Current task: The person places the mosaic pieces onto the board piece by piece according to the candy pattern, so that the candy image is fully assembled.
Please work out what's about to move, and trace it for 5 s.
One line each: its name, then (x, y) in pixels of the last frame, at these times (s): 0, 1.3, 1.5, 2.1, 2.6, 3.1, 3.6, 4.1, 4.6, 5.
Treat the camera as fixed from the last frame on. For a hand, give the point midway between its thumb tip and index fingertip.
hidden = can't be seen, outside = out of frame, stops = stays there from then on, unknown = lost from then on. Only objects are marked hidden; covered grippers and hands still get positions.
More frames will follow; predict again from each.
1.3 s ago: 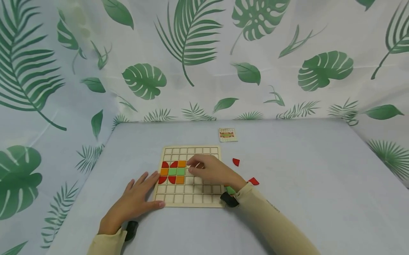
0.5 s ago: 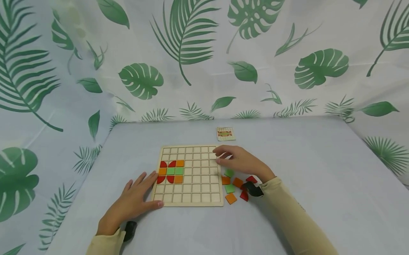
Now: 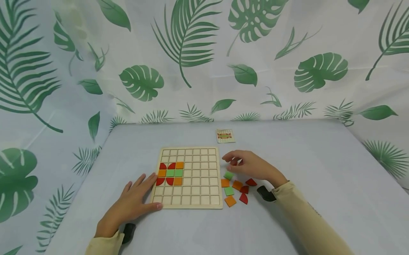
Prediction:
orange square tile: (237, 186) (236, 182) (235, 179) (227, 168) (213, 161) (197, 160) (188, 162) stops
right hand: (231, 165) (241, 183) (241, 178) (235, 166) (221, 160) (205, 159) (197, 161) (196, 162) stops

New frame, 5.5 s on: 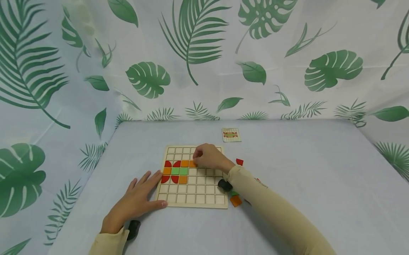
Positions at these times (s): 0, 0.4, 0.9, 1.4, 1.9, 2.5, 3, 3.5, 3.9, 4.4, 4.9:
green square tile: (234, 175) (234, 175) (234, 175) (234, 175) (234, 175) (235, 174) (236, 174) (235, 171) (229, 168) (215, 164) (200, 163)
right hand: (201, 161) (205, 159) (219, 160) (234, 164) (240, 170) (241, 176) (243, 175) (242, 170) (238, 166) (224, 162) (209, 161)

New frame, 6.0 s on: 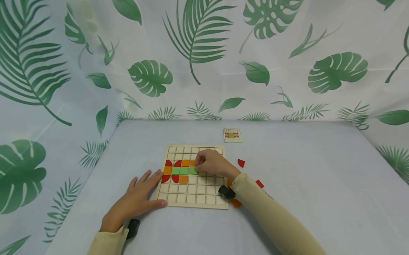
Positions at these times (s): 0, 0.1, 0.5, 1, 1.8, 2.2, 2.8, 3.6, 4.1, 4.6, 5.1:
orange square tile: (231, 184) (231, 184) (231, 184) (231, 184) (231, 184) (231, 184) (231, 183) (231, 182) (231, 177) (230, 175) (222, 176)
right hand: (203, 168) (203, 169) (202, 170) (202, 168) (214, 164) (228, 173) (237, 182) (237, 182) (238, 177) (238, 175) (230, 176)

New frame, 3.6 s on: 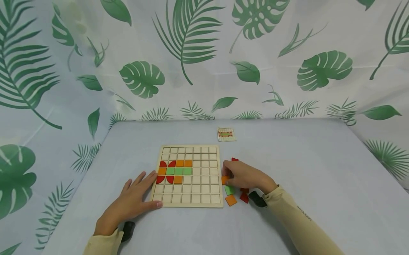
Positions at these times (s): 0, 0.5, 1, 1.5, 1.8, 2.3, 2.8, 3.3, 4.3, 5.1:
orange square tile: (225, 180) (225, 176) (224, 174) (216, 175) (208, 175) (196, 172) (189, 173) (187, 179) stops
right hand: (232, 180) (233, 175) (232, 173) (224, 174) (218, 175) (206, 172) (199, 171) (197, 176) (196, 177) (198, 173)

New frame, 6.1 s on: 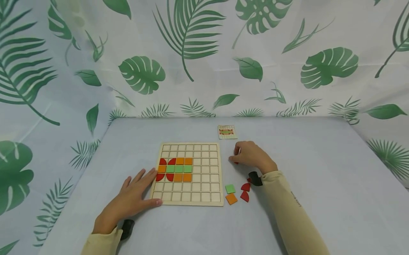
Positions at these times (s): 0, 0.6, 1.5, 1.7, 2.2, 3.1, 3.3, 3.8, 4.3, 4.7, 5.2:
red quarter-circle tile: hidden hidden (225, 149) (220, 147) (206, 149) (197, 160) stops
right hand: (239, 157) (242, 158) (231, 148) (225, 147) (214, 148) (205, 159) (205, 160) (205, 160) (204, 160) (206, 156) (221, 159)

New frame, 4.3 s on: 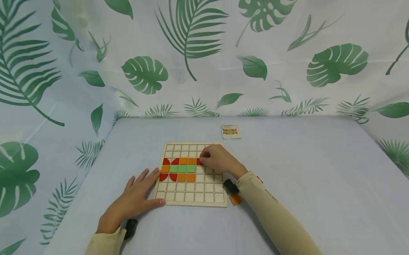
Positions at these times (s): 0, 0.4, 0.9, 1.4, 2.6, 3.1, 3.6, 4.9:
green square tile: (234, 189) (234, 189) (234, 189) (234, 189) (234, 186) (226, 173) (215, 163) (201, 167)
right hand: (207, 160) (209, 156) (225, 160) (240, 178) (242, 185) (233, 171) (223, 162) (211, 165)

